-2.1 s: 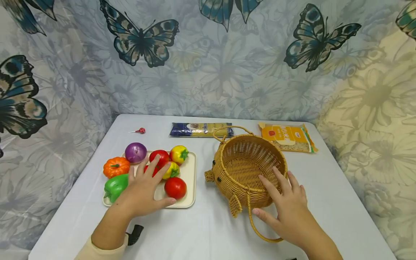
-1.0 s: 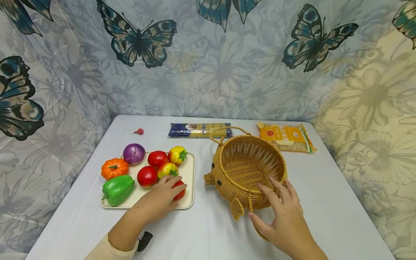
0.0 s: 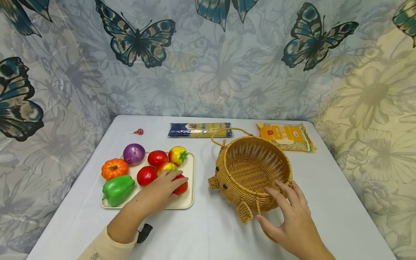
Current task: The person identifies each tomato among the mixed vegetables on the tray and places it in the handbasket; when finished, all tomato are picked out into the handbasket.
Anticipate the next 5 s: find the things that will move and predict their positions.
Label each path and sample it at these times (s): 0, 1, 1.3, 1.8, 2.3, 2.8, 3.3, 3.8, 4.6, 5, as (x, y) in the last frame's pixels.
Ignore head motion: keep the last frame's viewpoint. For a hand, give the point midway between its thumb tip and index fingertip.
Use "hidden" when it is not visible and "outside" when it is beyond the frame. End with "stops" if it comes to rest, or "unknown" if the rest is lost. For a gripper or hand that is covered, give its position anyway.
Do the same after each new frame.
red tomato: (179, 185) (194, 163) (205, 157) (231, 151) (250, 161) (249, 170) (253, 187) stops
left hand: (188, 189) (203, 166) (214, 161) (238, 156) (256, 165) (257, 171) (254, 172) (230, 170) (187, 179) (181, 187)

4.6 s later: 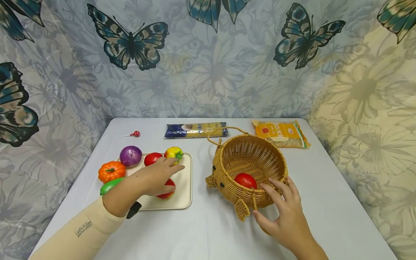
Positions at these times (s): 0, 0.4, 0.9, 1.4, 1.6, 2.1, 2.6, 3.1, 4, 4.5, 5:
red and yellow tomato: (166, 188) (166, 188) (167, 188) (167, 187) (169, 185) (176, 179) (194, 171) (213, 161) (235, 157) (240, 163) (230, 173)
left hand: (184, 179) (178, 188) (173, 192) (173, 189) (174, 187) (182, 181) (200, 172) (218, 162) (244, 160) (249, 166) (251, 169)

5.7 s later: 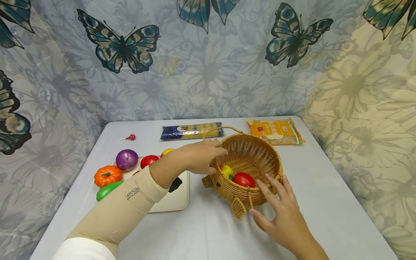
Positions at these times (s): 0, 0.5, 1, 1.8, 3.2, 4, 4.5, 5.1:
red and yellow tomato: (168, 152) (168, 152) (168, 152) (172, 157) (180, 160) (190, 159) (201, 159) (214, 155)
left hand: (228, 164) (203, 158) (187, 157) (181, 158) (190, 161) (200, 161) (211, 161) (222, 158)

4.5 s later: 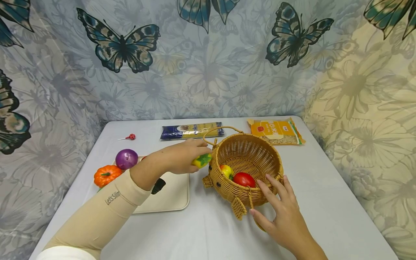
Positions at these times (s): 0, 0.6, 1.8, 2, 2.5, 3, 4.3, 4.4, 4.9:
red and yellow tomato: (202, 159) (214, 155) (241, 162) (244, 166) (252, 165) stops
left hand: (212, 161) (222, 158) (253, 165) (253, 166) (249, 169) (230, 170) (168, 168) stops

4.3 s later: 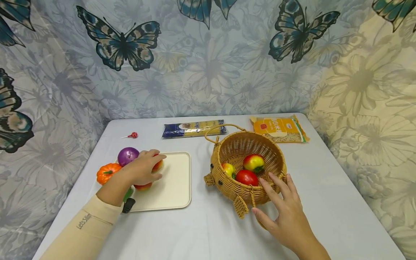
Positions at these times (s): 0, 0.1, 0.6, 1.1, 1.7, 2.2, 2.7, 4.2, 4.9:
red and yellow tomato: (155, 163) (155, 163) (154, 163) (154, 161) (154, 161) (156, 159) (163, 154) (209, 140) (232, 144)
left hand: (169, 166) (168, 167) (167, 167) (164, 164) (164, 162) (165, 161) (173, 155) (217, 141) (240, 145)

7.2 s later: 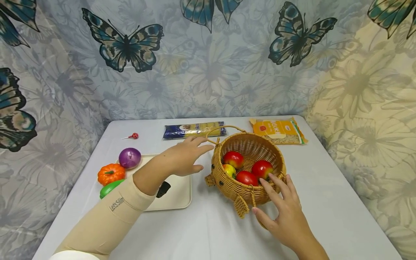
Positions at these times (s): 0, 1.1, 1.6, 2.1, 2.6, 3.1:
red tomato: (146, 177) (146, 177) (146, 177) (147, 182) (151, 180) (158, 176)
left hand: (214, 159) (169, 175) (164, 179) (158, 181) (162, 180) (167, 177)

